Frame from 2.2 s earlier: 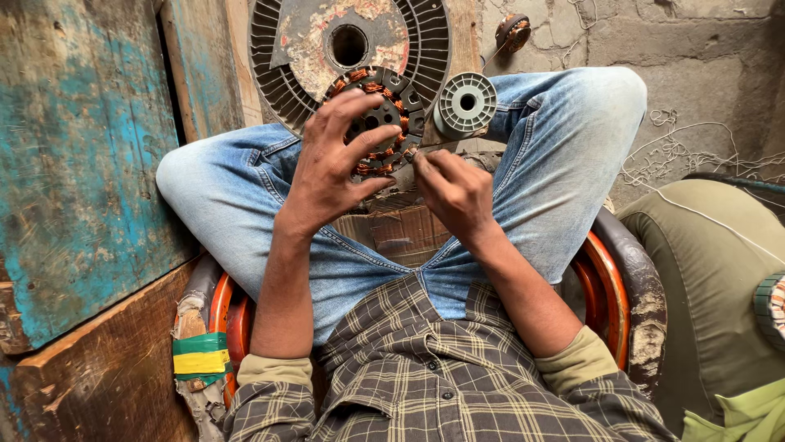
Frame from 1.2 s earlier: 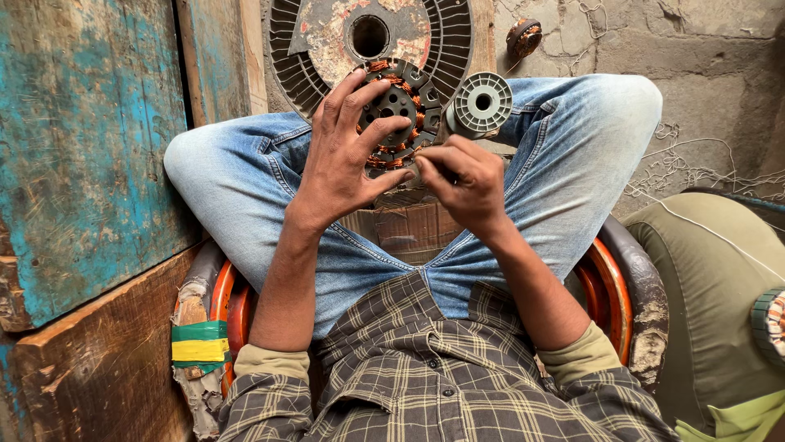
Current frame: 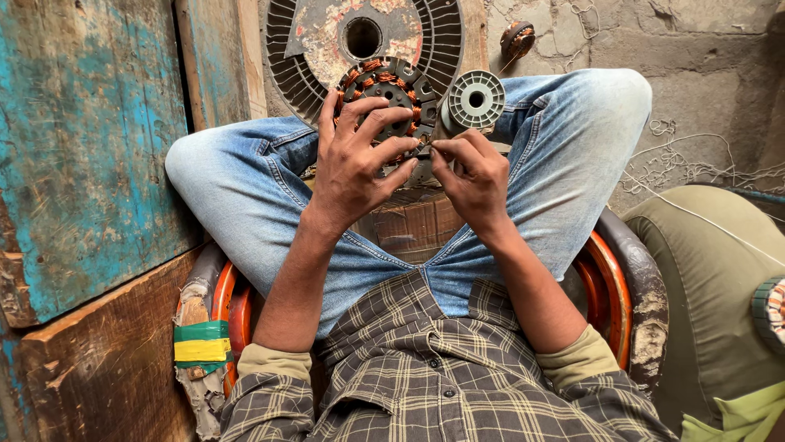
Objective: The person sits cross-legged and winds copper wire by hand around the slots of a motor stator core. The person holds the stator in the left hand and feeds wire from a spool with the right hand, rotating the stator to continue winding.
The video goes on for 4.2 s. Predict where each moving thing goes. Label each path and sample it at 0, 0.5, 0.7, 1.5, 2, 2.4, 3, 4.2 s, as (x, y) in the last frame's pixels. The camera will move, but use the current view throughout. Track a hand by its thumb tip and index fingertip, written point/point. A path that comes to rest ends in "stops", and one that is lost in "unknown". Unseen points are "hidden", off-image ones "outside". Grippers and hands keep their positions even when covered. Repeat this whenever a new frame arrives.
thin copper wire strand: (429, 144) (414, 162) (409, 171) (425, 127) (427, 143) (414, 161) (417, 140) (409, 163)
left hand: (416, 164)/(411, 148) (410, 176)/(412, 143) stops
right hand: (434, 152)/(436, 144) (411, 176)/(410, 166) (414, 181)/(411, 168) (430, 127)/(436, 126) (431, 155)/(431, 148) (410, 176)/(411, 171) (419, 143)/(423, 137) (407, 180)/(407, 167)

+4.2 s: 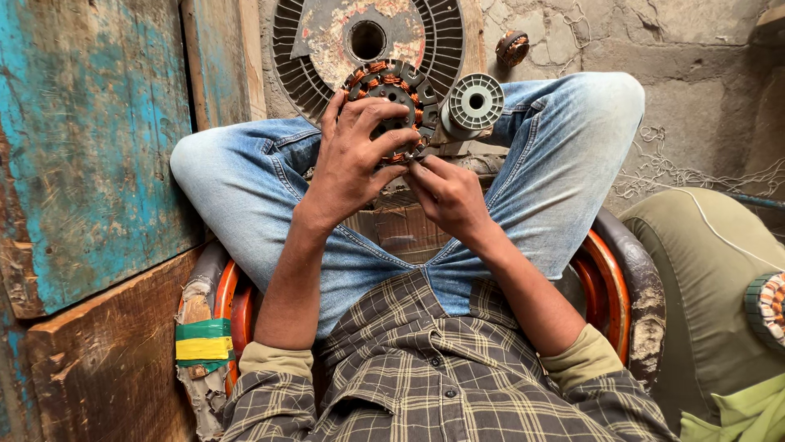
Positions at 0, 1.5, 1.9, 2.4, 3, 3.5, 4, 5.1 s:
thin copper wire strand: (411, 162) (417, 157) (414, 157) (423, 123) (430, 142) (416, 163) (413, 152) (427, 147)
right hand: (409, 179)/(409, 166) (412, 169)/(413, 164) (421, 162)/(419, 155) (424, 124)/(431, 123) (437, 161)/(435, 147) (417, 170)/(409, 164) (419, 157)/(418, 153) (421, 158)/(424, 154)

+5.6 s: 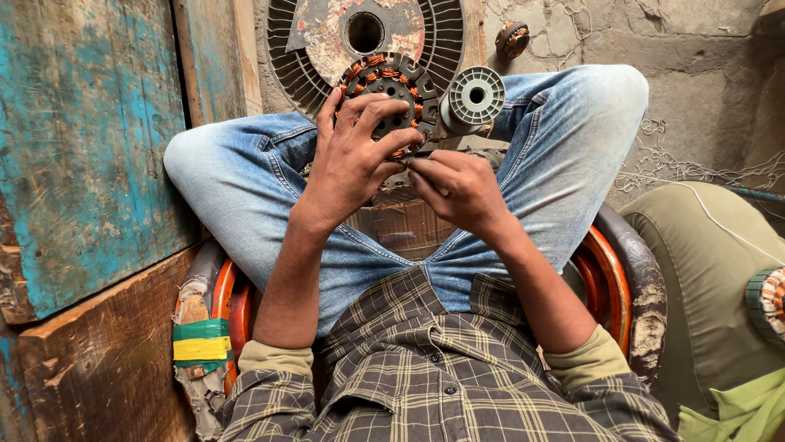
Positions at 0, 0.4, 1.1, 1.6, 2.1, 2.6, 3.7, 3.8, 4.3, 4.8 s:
thin copper wire strand: (407, 161) (419, 119) (428, 144) (409, 163) (407, 144) (418, 146) (430, 123) (433, 127) (429, 141) (410, 155)
left hand: (406, 173)/(417, 139) (402, 172)/(418, 135) (403, 168)/(419, 139) (403, 171)/(414, 129) (412, 172)/(410, 131) (409, 163)/(410, 126) (408, 160)/(417, 133) (408, 162)/(417, 131) (407, 163)/(413, 134) (399, 173)/(407, 115)
right hand: (414, 175)/(411, 164) (422, 118)/(427, 116) (432, 154)/(431, 150) (415, 179)/(413, 165) (408, 151)/(415, 144) (420, 150)/(425, 143) (433, 123)/(441, 120) (435, 133)/(440, 126) (429, 151)/(431, 144) (406, 172)/(409, 168)

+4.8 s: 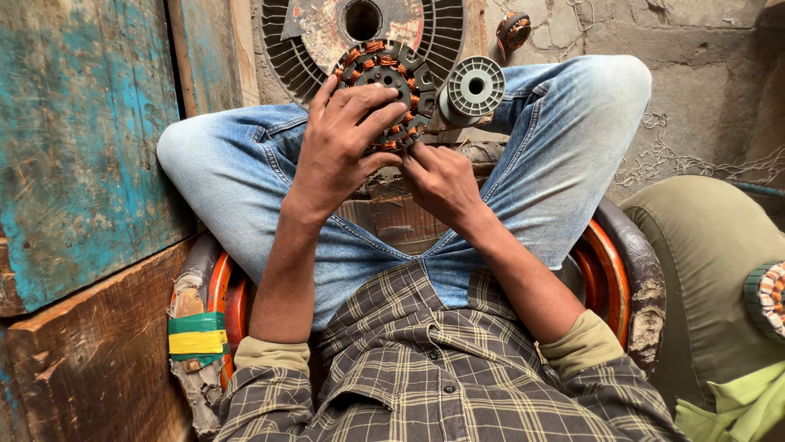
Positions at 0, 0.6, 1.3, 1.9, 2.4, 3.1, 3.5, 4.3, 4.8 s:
thin copper wire strand: (408, 147) (402, 144) (409, 113) (424, 114) (431, 134) (430, 142) (415, 143) (408, 129) (421, 111)
left hand: (397, 166)/(405, 105) (405, 160)/(402, 117) (413, 157)/(402, 123) (403, 157)/(415, 121) (402, 157)/(417, 122) (401, 156)/(415, 123) (402, 164)/(404, 117) (411, 158)/(391, 128) (405, 155)/(410, 121)
right hand: (404, 164)/(407, 160) (405, 152)/(411, 143) (405, 117)/(421, 113) (427, 115)/(436, 111) (442, 147)/(440, 133) (434, 153)/(435, 138) (407, 159)/(410, 157) (411, 135)/(416, 130) (423, 112)/(432, 108)

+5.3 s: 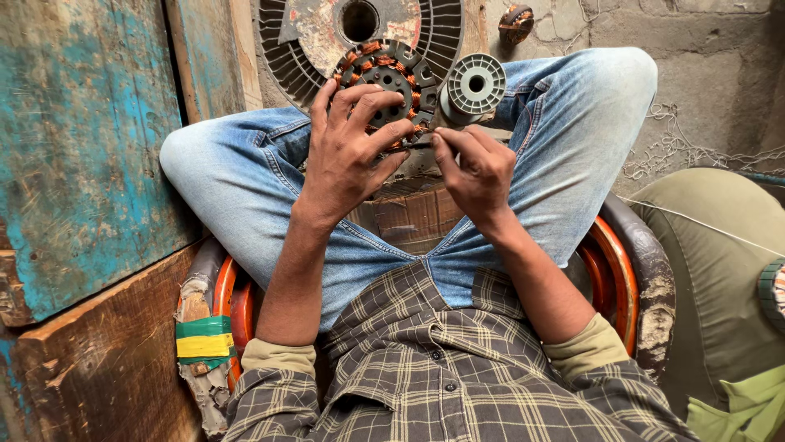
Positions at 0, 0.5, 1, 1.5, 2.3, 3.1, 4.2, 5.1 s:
thin copper wire strand: (433, 131) (424, 134) (404, 149) (402, 127) (427, 115) stops
left hand: (408, 159)/(409, 128) (407, 162)/(408, 128) (389, 158)/(394, 116) (409, 166)/(393, 122) (414, 152)/(421, 136) (415, 143)/(419, 131) (418, 137)/(405, 123) (415, 139)/(412, 129)
right hand: (437, 138)/(438, 130) (424, 136)/(424, 136) (402, 164)/(405, 162) (404, 136)/(411, 128) (428, 115)/(440, 113) stops

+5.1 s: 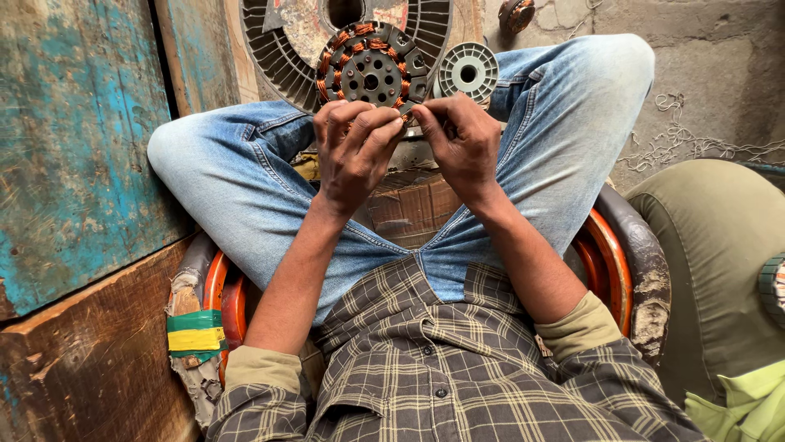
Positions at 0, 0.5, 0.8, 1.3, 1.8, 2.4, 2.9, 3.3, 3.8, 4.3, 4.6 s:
thin copper wire strand: (412, 109) (414, 122) (411, 127) (392, 140) (394, 119) (417, 113) (408, 125) (388, 145) (407, 101) (416, 122) (405, 129)
left hand: (406, 132)/(402, 121) (403, 132)/(402, 114) (389, 141)/(389, 107) (386, 147)/(388, 108) (395, 149)/(386, 111) (391, 140)/(400, 114) (393, 138)/(399, 114) (389, 141)/(397, 114) (398, 150)/(396, 115) (390, 134)/(400, 111) (392, 138)/(401, 110)
right hand: (415, 109)/(425, 109) (417, 129)/(419, 119) (409, 136)/(409, 126) (393, 151)/(392, 145) (397, 124)/(400, 119) (422, 116)/(425, 108) (402, 141)/(404, 132) (394, 162)/(390, 148) (408, 100)/(414, 97) (417, 130)/(420, 122) (400, 141)/(404, 139)

